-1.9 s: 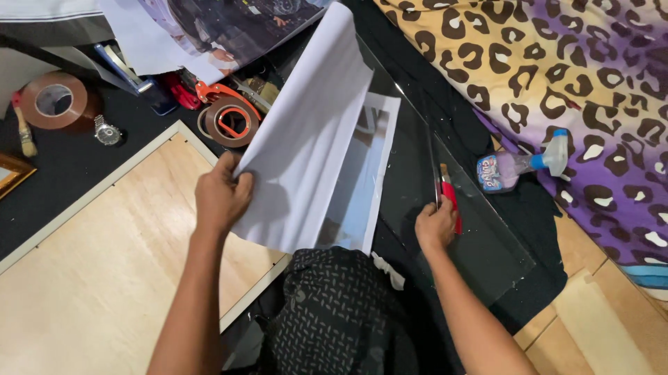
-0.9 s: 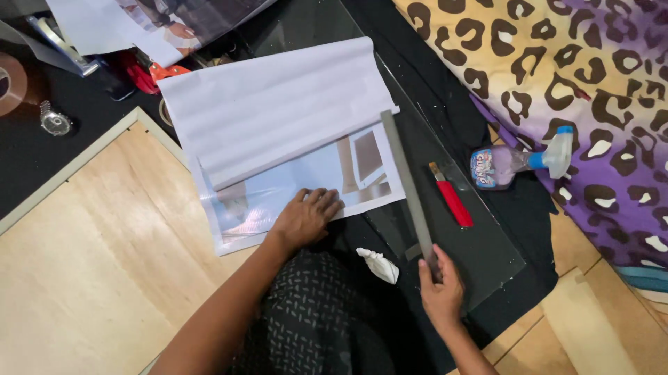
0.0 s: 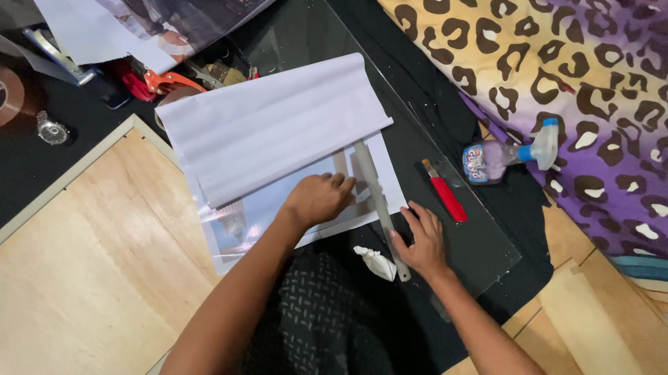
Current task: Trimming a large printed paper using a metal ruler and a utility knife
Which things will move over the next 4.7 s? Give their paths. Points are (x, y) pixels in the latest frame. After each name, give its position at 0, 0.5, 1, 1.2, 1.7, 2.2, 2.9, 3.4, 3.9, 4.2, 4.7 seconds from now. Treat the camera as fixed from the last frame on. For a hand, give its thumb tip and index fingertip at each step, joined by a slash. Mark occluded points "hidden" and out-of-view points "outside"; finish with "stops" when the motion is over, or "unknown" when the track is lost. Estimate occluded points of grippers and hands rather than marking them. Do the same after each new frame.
large printed paper: (284, 158) (270, 148) (268, 140) (269, 140) (265, 137) stops
metal ruler: (381, 208) (371, 193) (368, 186) (368, 185) (367, 181) (365, 175) stops
left hand: (347, 196)/(347, 184) (354, 169)/(343, 132) (354, 149)/(344, 108) (359, 146)/(335, 107) (358, 152)/(342, 112) (357, 138)/(344, 107) (361, 146)/(342, 104) stops
right hand: (389, 233)/(400, 209) (378, 226)/(385, 205) (375, 225)/(381, 200) (375, 225)/(380, 199) (375, 226)/(379, 197) (378, 226)/(380, 200) (380, 224)/(384, 208) stops

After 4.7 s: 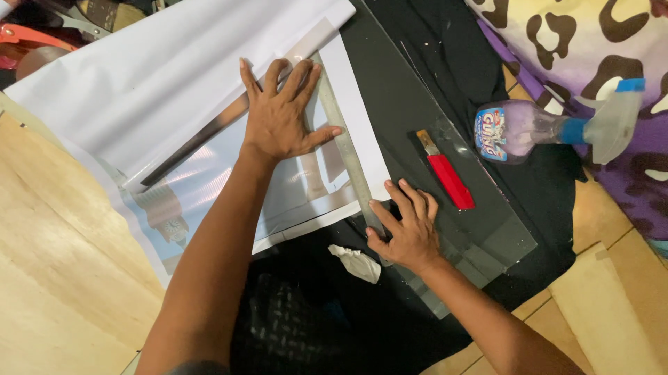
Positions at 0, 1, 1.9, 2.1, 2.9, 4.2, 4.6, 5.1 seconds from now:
left hand: (344, 132)/(316, 65) (348, 145)/(315, 63) (350, 152)/(314, 65) (351, 153)/(316, 68) (351, 151)/(315, 67) (351, 150)/(318, 65) (352, 149)/(315, 63) (347, 148)/(310, 77)

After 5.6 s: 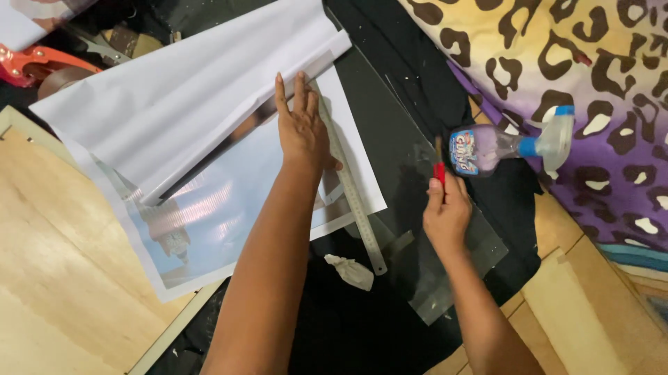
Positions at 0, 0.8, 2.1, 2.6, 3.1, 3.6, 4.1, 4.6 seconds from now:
large printed paper: (219, 141) (220, 139) (223, 134) (223, 132) (221, 133) (216, 133) (211, 135) (204, 145)
red utility knife: (439, 172) (400, 195) (366, 140) (333, 95) (329, 96) (324, 92) (330, 115) (333, 145)
left hand: (338, 169)/(307, 112) (340, 165)/(313, 107) (340, 156)/(318, 95) (320, 131)/(314, 93) (321, 124)/(314, 93) (330, 135)/(317, 91) (324, 134)/(310, 105) (327, 149)/(309, 107)
right hand: (431, 183)/(436, 169) (402, 209)/(402, 194) (363, 155)/(369, 130) (334, 114)/(337, 85) (330, 117)/(331, 86) (331, 116)/(331, 84) (340, 138)/(336, 105) (345, 169)/(341, 137)

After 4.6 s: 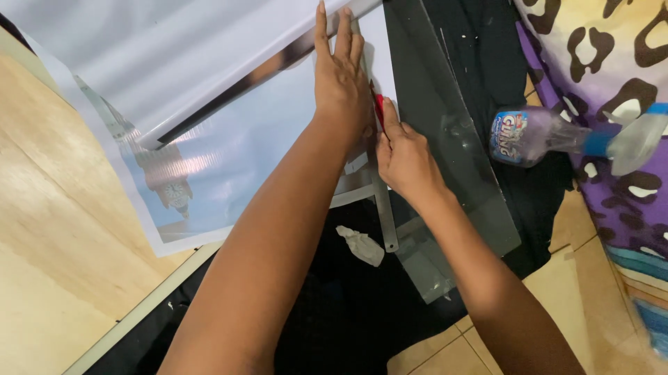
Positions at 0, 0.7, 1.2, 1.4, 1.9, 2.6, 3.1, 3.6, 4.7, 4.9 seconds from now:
large printed paper: (224, 83) (223, 85) (224, 81) (226, 78) (223, 79) (226, 86) (226, 80) (233, 80) (245, 98) (259, 99)
metal ruler: (374, 151) (372, 151) (373, 137) (374, 144) (369, 132) (370, 136) (373, 130) (376, 133) (384, 137) (384, 137)
red utility knife: (379, 109) (386, 156) (386, 148) (386, 152) (388, 162) (389, 190) (392, 196) (397, 207) (434, 167) (434, 170)
left hand: (365, 111)/(353, 56) (358, 122)/(353, 58) (366, 117)/(360, 59) (373, 139)/(359, 83) (379, 144)/(365, 81) (365, 126)/(365, 77) (360, 125)/(364, 83) (361, 126)/(364, 83) (317, 114)/(277, 63) (220, 203)/(175, 186)
right hand: (386, 139)/(388, 101) (390, 185)/(395, 149) (382, 184)/(395, 146) (382, 185)/(394, 146) (379, 187)/(392, 147) (390, 226)/(401, 188) (394, 233)/(401, 197) (400, 237)/(403, 204) (424, 168)/(441, 164) (421, 169)/(440, 166)

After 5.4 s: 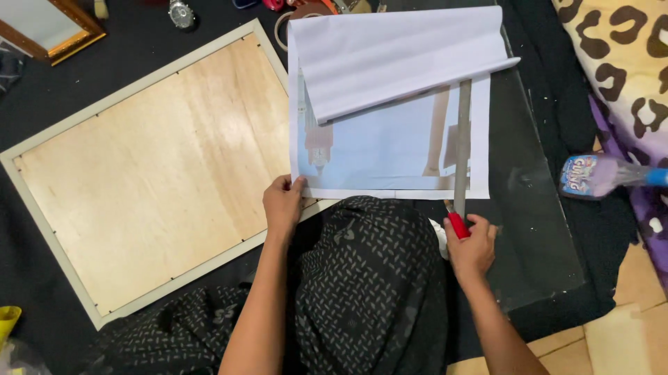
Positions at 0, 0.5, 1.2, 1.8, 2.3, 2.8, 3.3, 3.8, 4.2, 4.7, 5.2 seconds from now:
large printed paper: (395, 104) (400, 105) (410, 116) (429, 101) (436, 91) (478, 55) outside (386, 58) (374, 65) (387, 105) (387, 100)
metal ruler: (462, 151) (470, 151) (469, 164) (470, 166) (473, 157) (509, 165) (518, 171) (529, 170) (527, 162) (527, 164) (532, 161)
red utility knife: (457, 222) (461, 223) (465, 239) (466, 238) (465, 238) (510, 245) (514, 251) (512, 250) (509, 245) (512, 247) (515, 243)
left hand: (305, 180)/(298, 180) (334, 118)/(297, 93) (360, 45)/(359, 35) (389, 38)/(396, 26) (405, 19)/(411, 7) outside outside (435, 120)/(418, 133) (386, 156)/(403, 107) (432, 164)/(433, 132) (334, 72)/(309, 75)
right hand: (449, 223)/(470, 219) (457, 232)/(475, 223) (462, 251)/(485, 235) (463, 249)/(480, 237) (462, 245)/(477, 236) (504, 248)/(514, 248) (506, 242)/(523, 252) (504, 241)/(522, 249) stops

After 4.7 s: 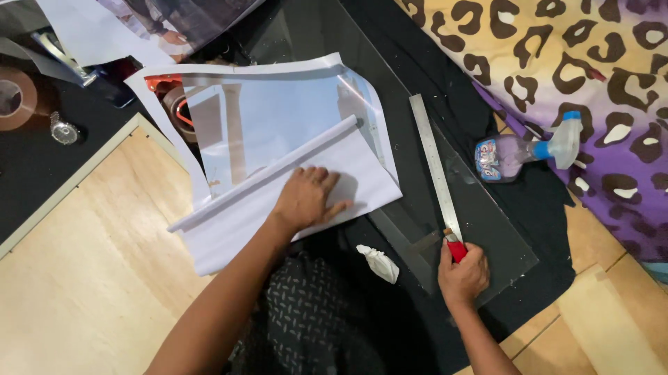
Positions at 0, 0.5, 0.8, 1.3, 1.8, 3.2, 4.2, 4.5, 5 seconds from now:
large printed paper: (282, 161) (290, 153) (289, 149) (287, 150) (296, 153) (293, 159) (283, 149) stops
metal ruler: (436, 169) (438, 165) (438, 164) (438, 166) (438, 167) (373, 108) (363, 113) (361, 116) (359, 118)
red utility knife: (456, 249) (457, 244) (456, 241) (458, 242) (456, 243) (404, 186) (392, 191) stops
left hand: (342, 201)/(333, 171) (226, 147)/(205, 156) (211, 141)/(210, 148) (192, 130)/(187, 138) (220, 161)/(192, 156) (258, 198)/(248, 186) (364, 114)/(347, 70) (366, 118)/(352, 75) (363, 121)/(348, 72)
right hand: (444, 242)/(466, 244) (446, 241)/(465, 246) (446, 240)/(466, 243) (448, 242)/(468, 244) (446, 243)/(466, 245) (392, 185)/(409, 175) (388, 193)/(390, 168) stops

